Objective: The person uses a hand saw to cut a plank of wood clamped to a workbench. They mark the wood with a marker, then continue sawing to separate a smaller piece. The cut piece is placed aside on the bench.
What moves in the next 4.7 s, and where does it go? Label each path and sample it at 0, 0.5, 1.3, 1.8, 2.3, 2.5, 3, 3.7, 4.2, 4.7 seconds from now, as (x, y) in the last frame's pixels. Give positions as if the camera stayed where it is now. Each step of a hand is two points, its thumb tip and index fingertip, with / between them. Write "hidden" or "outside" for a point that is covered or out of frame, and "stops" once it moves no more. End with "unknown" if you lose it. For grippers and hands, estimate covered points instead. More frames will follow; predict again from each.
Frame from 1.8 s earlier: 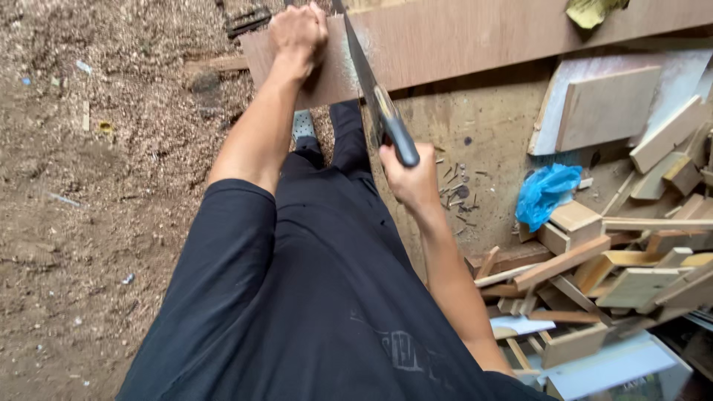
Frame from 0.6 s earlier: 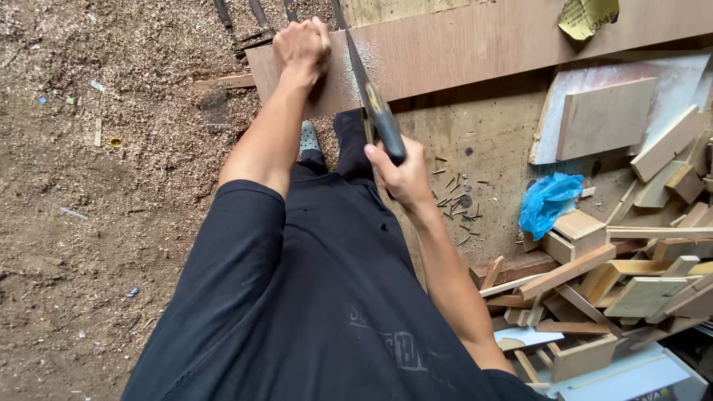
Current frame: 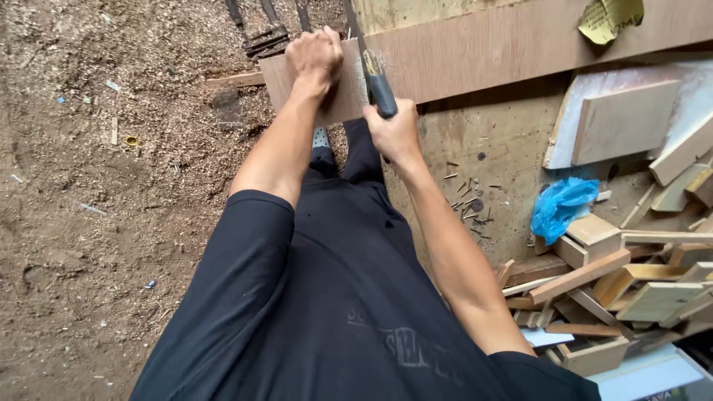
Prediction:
hand saw with black handle: (371, 67) (374, 78) (369, 48) (401, 149) (384, 107) (403, 165) (387, 126) (379, 102) (368, 61) (381, 114)
right hand: (369, 107)/(376, 123) (374, 122)/(382, 139) (364, 82)/(369, 96) (404, 208)/(410, 218) (385, 161)/(394, 176) (402, 222)/(410, 235) (390, 185)/(397, 197) (375, 150)/(384, 162) (364, 100)/(375, 117) (379, 164)/(390, 181)

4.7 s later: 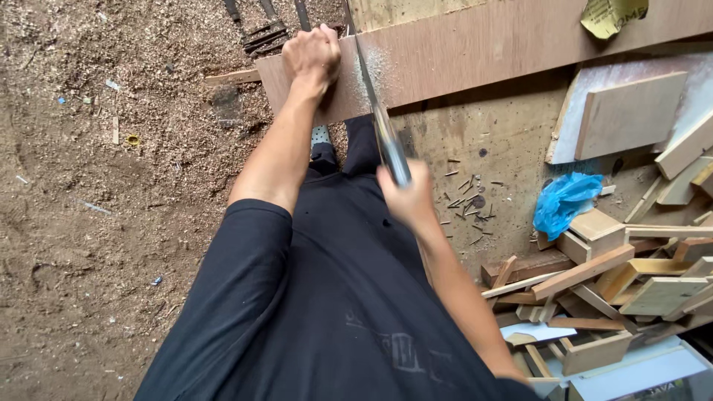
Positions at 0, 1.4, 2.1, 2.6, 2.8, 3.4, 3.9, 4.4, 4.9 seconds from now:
hand saw with black handle: (381, 117) (396, 137) (403, 150) (375, 90) (402, 173) (369, 69) (394, 131) (410, 189) (388, 122)
right hand: (380, 168)/(392, 184) (399, 196)/(408, 208) (407, 210)/(415, 224) (377, 140)/(383, 151) (405, 235)/(409, 246) (358, 123)/(371, 125) (395, 180)/(404, 198) (408, 238)/(413, 253) (389, 174)/(399, 192)

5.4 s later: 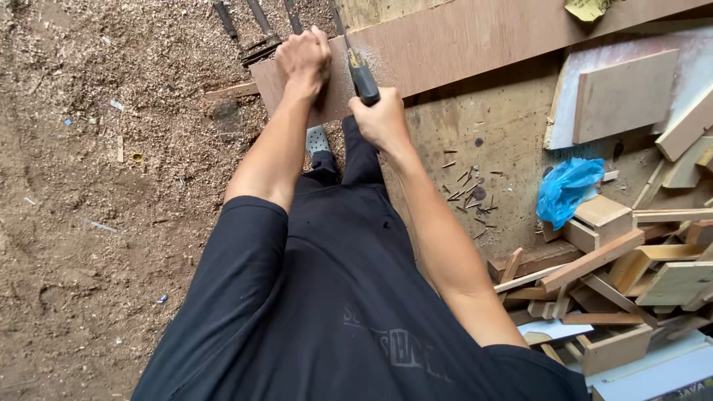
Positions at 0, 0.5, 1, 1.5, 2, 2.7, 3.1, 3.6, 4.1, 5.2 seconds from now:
hand saw with black handle: (354, 60) (382, 123) (352, 69) (363, 105) (375, 151) (396, 180) (359, 98) (355, 84) (372, 127) (359, 90)
right hand: (356, 100)/(365, 114) (378, 184)/(397, 195) (353, 112)/(362, 127) (367, 153)/(377, 167) (378, 203)/(386, 215) (397, 234)/(408, 251) (361, 140)/(371, 156) (356, 127)/(367, 142) (378, 178)/(385, 192) (360, 133)/(371, 148)

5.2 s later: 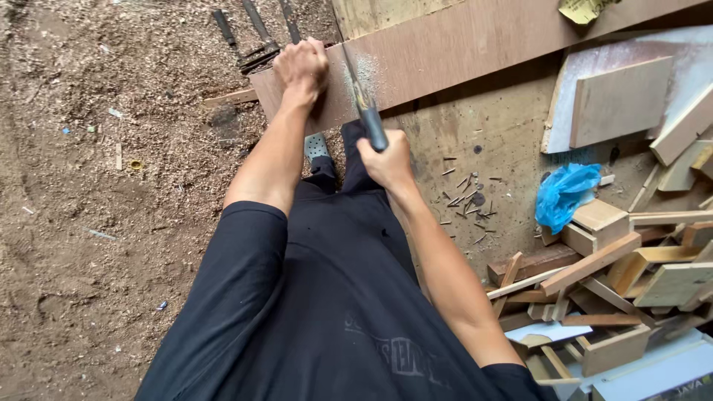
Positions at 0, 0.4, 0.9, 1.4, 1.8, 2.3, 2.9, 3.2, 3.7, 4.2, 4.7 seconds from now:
hand saw with black handle: (360, 96) (379, 152) (395, 179) (355, 93) (392, 170) (390, 162) (392, 158) (359, 94) (378, 139) (358, 93) (360, 103)
right hand: (362, 138)/(373, 154) (383, 205)/(393, 220) (396, 228)/(405, 242) (356, 131)/(367, 145) (397, 225)/(409, 241) (398, 221)/(407, 235) (398, 214)/(406, 227) (360, 134)/(374, 147) (386, 192)/(398, 208) (361, 136)/(374, 150) (362, 146)/(377, 161)

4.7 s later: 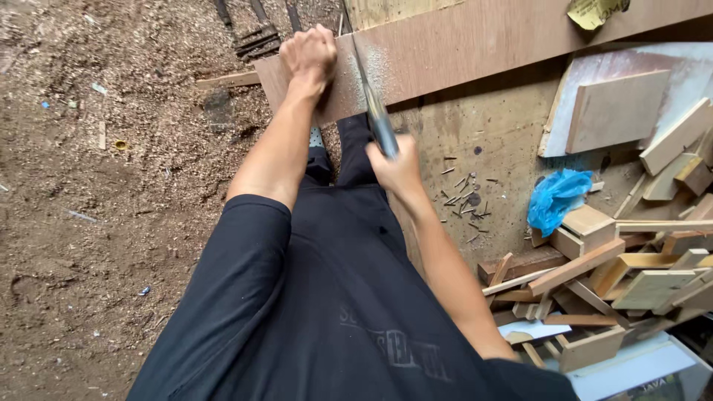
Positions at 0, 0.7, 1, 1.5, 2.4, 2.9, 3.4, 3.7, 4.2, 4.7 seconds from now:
hand saw with black handle: (371, 100) (365, 75) (366, 86) (364, 93) (383, 151) (369, 87) (382, 142) (386, 133) (368, 91) (370, 104)
right hand: (370, 145)/(385, 161) (366, 131)/(378, 146) (366, 130)/(376, 144) (365, 138)/(377, 153) (385, 208)/(398, 223) (367, 131)/(379, 146) (382, 191)/(390, 205) (387, 183)/(398, 200) (364, 132)/(375, 148) (367, 146)/(377, 159)

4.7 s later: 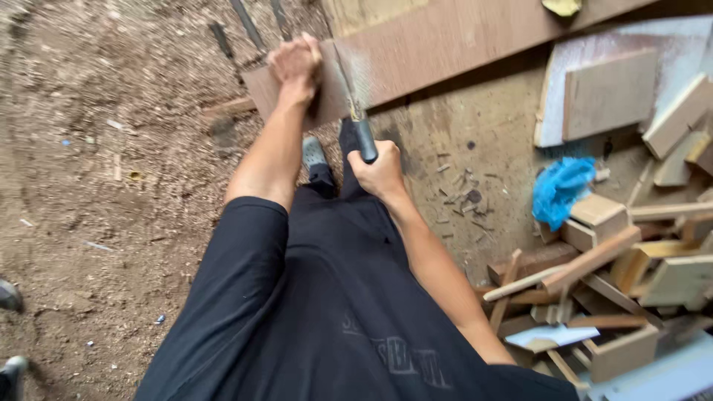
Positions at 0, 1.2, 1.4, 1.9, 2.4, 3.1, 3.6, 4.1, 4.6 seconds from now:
hand saw with black handle: (354, 108) (360, 110) (395, 194) (381, 169) (363, 122) (362, 119) (376, 176) (393, 193) (362, 130)
left hand: (307, 36)/(307, 60) (295, 25)/(297, 51) (293, 27)/(296, 51) (292, 29)/(295, 53) (301, 28)/(301, 55) (301, 30)/(305, 60) (297, 30)/(302, 60) stops
right hand: (355, 149)/(367, 161) (363, 159)/(375, 176) (398, 247)/(406, 263) (388, 224)/(397, 237) (361, 164)/(372, 180) (364, 169)/(378, 182) (379, 227)/(389, 242) (396, 245)/(402, 258) (363, 175)/(375, 191)

